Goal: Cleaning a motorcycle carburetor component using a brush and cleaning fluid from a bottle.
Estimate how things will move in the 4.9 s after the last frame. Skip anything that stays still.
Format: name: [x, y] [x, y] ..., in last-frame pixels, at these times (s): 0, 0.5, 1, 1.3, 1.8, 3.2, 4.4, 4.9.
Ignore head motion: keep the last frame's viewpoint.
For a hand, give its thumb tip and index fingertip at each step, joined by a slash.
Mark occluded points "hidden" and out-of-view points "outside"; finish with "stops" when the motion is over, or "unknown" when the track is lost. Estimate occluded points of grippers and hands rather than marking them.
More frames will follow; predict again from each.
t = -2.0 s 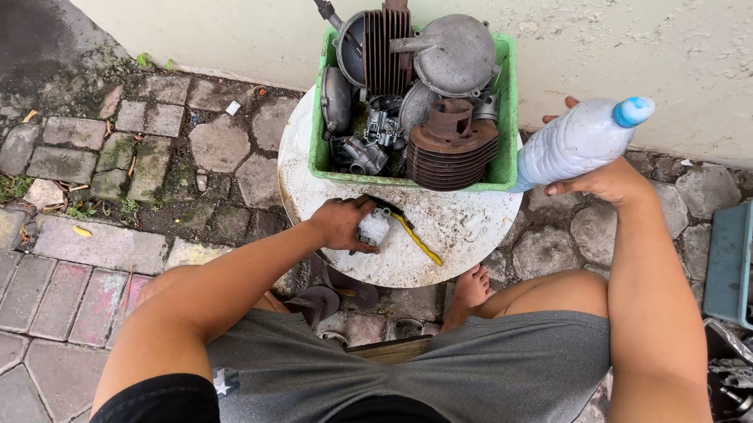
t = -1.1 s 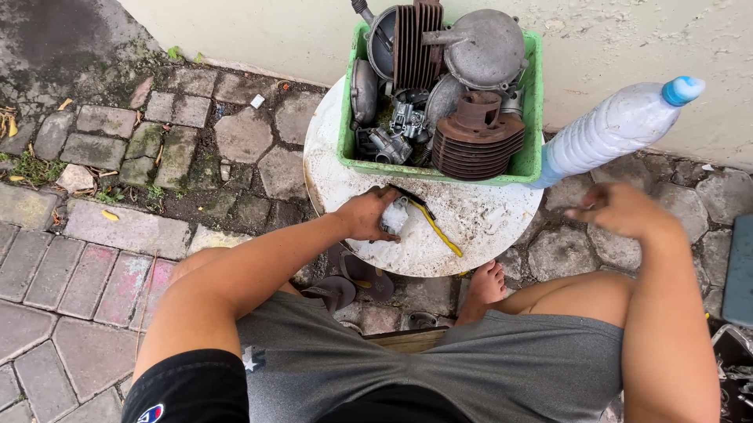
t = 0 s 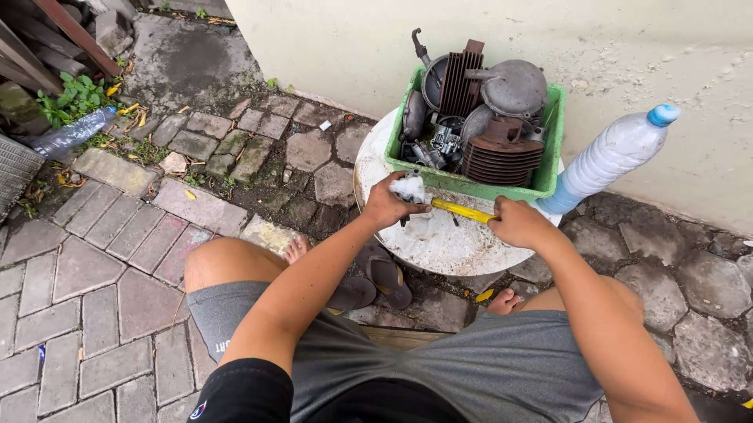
yellow-handled brush: [468, 213] [458, 174] [466, 194] [464, 204] [492, 206] [487, 197] [488, 197] [480, 195]
small gray metal carburetor: [409, 194] [432, 176] [429, 195] [425, 204] [451, 216] [454, 178] [446, 176] [449, 185]
left hand: [424, 211]/[410, 182] [445, 191]/[428, 156] [441, 211]/[436, 185] [434, 206]/[435, 187] [460, 207]/[452, 200] [468, 193]/[456, 157] [455, 182]/[450, 167] [452, 171]/[451, 174]
right hand: [490, 226]/[498, 220] [472, 195]/[471, 187] [477, 209]/[472, 207] [481, 220]/[478, 220] [510, 214]/[506, 217] [502, 211]/[498, 197] [500, 206]/[495, 203] [493, 207]/[488, 201]

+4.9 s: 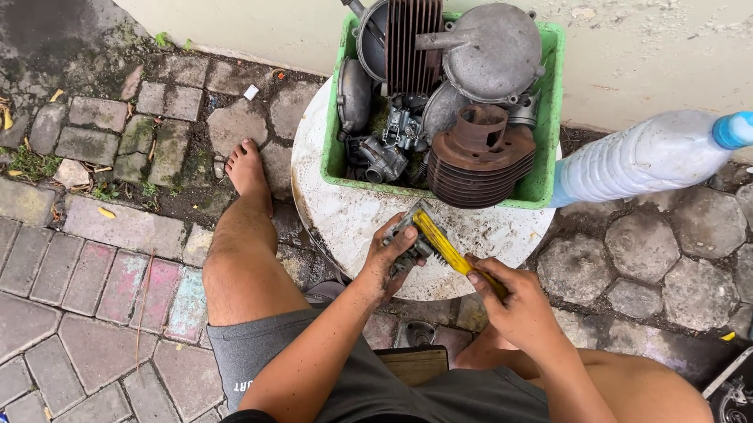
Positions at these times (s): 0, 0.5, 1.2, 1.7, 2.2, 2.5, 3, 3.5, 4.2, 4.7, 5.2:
yellow-handled brush: [453, 255] [475, 242] [438, 262] [470, 251] [492, 251] [486, 255] [477, 259] [490, 249] [459, 255] [463, 261] [492, 260]
small gray metal carburetor: [411, 240] [407, 230] [403, 240] [423, 238] [426, 252] [423, 254] [419, 262] [423, 241] [420, 239] [421, 238] [433, 250]
left hand: [411, 232]/[412, 210] [396, 215]/[397, 202] [393, 219]/[396, 224] [418, 233]/[420, 205] [425, 258]/[436, 220] [409, 255]/[428, 221] [401, 245]/[437, 227] [424, 240]/[428, 219] [428, 256]/[414, 208] [403, 256]/[414, 207] [404, 258]/[432, 224]
right hand: [472, 281]/[463, 266] [489, 279]/[484, 256] [445, 301]/[440, 274] [487, 290]/[475, 263] [529, 278]/[509, 258] [510, 280]/[505, 285] [497, 285]/[489, 281] [508, 284]/[503, 271] [470, 291]/[466, 271] [483, 297]/[480, 285] [520, 291]/[514, 281]

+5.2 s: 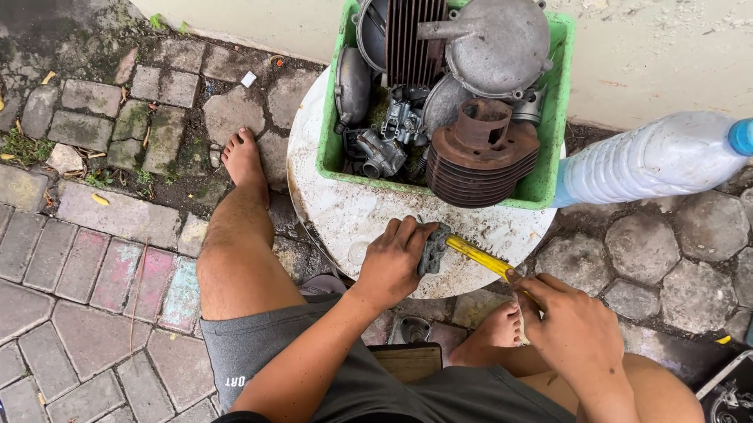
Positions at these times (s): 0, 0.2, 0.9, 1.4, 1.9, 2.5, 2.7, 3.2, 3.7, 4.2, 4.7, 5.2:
yellow-handled brush: [492, 262] [496, 264] [460, 272] [450, 269] [442, 263] [435, 246] [433, 264] [437, 241] [418, 272] [419, 253] [414, 251] [418, 257]
small gray metal carburetor: [432, 249] [433, 248] [430, 239] [421, 243] [419, 239] stops
left hand: [402, 257]/[431, 223] [410, 259]/[432, 223] [434, 260]/[426, 224] [411, 259]/[417, 223] [421, 259]/[429, 216] [424, 256]/[416, 227] [421, 257]/[417, 228] [421, 254]/[413, 226] [429, 257]/[420, 210] [427, 257]/[419, 210] [425, 253]/[419, 218] [429, 260]/[420, 214]
right hand: [520, 295]/[514, 284] [522, 294]/[512, 279] [480, 304]/[471, 284] [464, 297]/[455, 285] [450, 296]/[446, 282] [443, 282]/[438, 270] [441, 301]/[435, 286] [444, 273]/[439, 258] [424, 312]/[424, 280] [424, 297]/[424, 259] [418, 291]/[418, 262] [424, 309]/[421, 273]

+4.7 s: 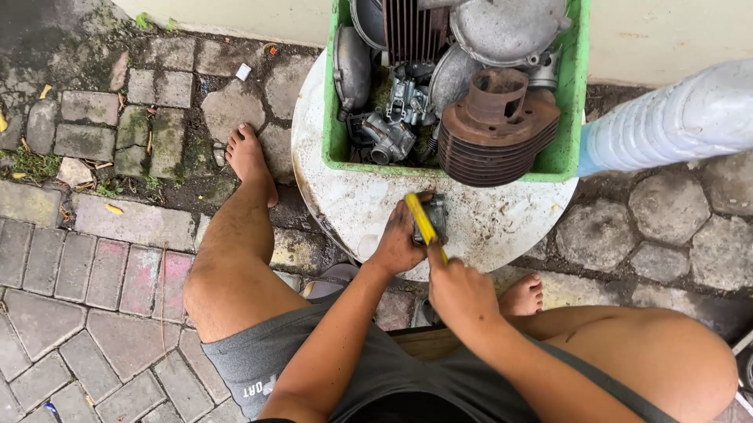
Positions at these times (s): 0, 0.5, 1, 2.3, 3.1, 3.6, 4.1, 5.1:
yellow-handled brush: [429, 236] [435, 242] [452, 234] [482, 246] [484, 214] [470, 219] [504, 229] [510, 217]
small gray metal carburetor: [431, 220] [432, 221] [428, 221] [442, 245] [455, 239] [441, 226] [433, 230] [425, 226]
left hand: [441, 236]/[432, 200] [446, 242]/[432, 197] [444, 241]/[430, 198] [423, 223]/[437, 218] [459, 225]/[449, 219] [425, 198]/[431, 206] [414, 202]/[421, 213] [411, 201]/[416, 208]
right hand: [438, 277]/[435, 247] [446, 295]/[439, 258] [458, 275]/[458, 251] [486, 291]/[491, 257] [473, 255]/[472, 237] [472, 257]/[476, 221] [510, 237]/[512, 215] [510, 234]/[507, 211]

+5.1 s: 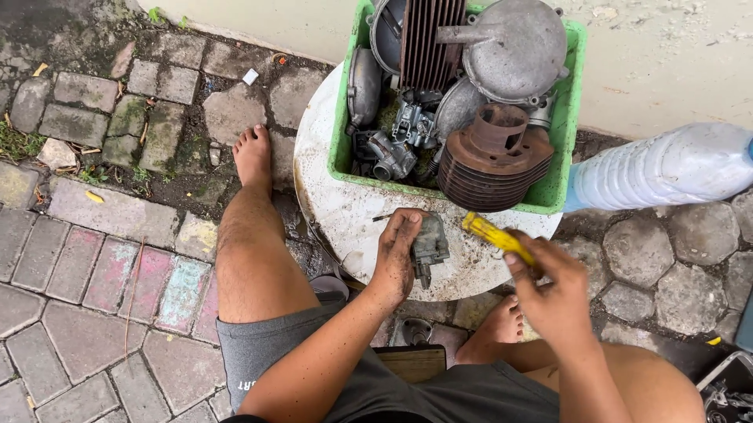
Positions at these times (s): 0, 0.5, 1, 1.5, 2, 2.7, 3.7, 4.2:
yellow-handled brush: [509, 243] [490, 252] [486, 251] [476, 253] [453, 283] [425, 355] [469, 327] [532, 364]
small gray metal carburetor: [428, 244] [438, 255] [443, 260] [444, 262] [425, 281] [393, 317] [426, 291] [473, 294]
left hand: [418, 218]/[421, 226] [422, 220]/[443, 235] [429, 224]/[448, 240] [432, 226]/[451, 236] [414, 250]/[430, 259] [389, 282]/[409, 291] [443, 250]/[412, 266] [505, 254]/[468, 270]
right hand: [508, 259]/[506, 238] [501, 271]/[508, 251] [495, 272]/[505, 255] [483, 278]/[489, 256] [460, 307]/[466, 282] [443, 398]/[439, 353] [481, 384]/[478, 323] outside/[543, 363]

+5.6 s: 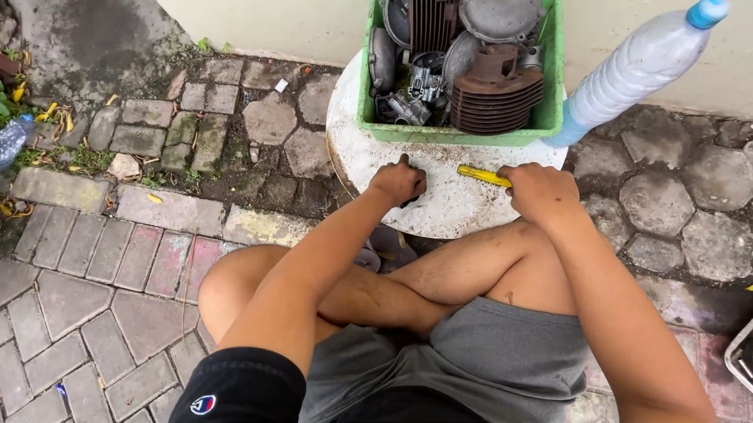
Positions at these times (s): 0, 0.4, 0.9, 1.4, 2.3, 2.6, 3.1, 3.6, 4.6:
yellow-handled brush: [497, 179] [494, 187] [482, 174] [477, 191] [469, 178] [468, 179] [466, 190] [468, 188] [456, 168]
small gray metal carburetor: [411, 183] [411, 182] [410, 177] [411, 178] [409, 177] [407, 173] [442, 188] [447, 183] [435, 165]
left hand: [423, 185]/[419, 181] [423, 186]/[419, 181] [418, 183]/[412, 182] [421, 184]/[418, 177] [420, 182]/[418, 175] [418, 174]/[418, 169] [437, 163]/[448, 159] [445, 159]/[452, 155] [416, 147]/[423, 143]
right hand: [514, 189]/[507, 177] [510, 195]/[507, 187] [493, 187]/[488, 175] [487, 201]/[483, 189] [478, 196]/[475, 179] [482, 196]/[477, 183] [472, 217]/[469, 203] [471, 213]/[464, 198] [456, 188]/[459, 181]

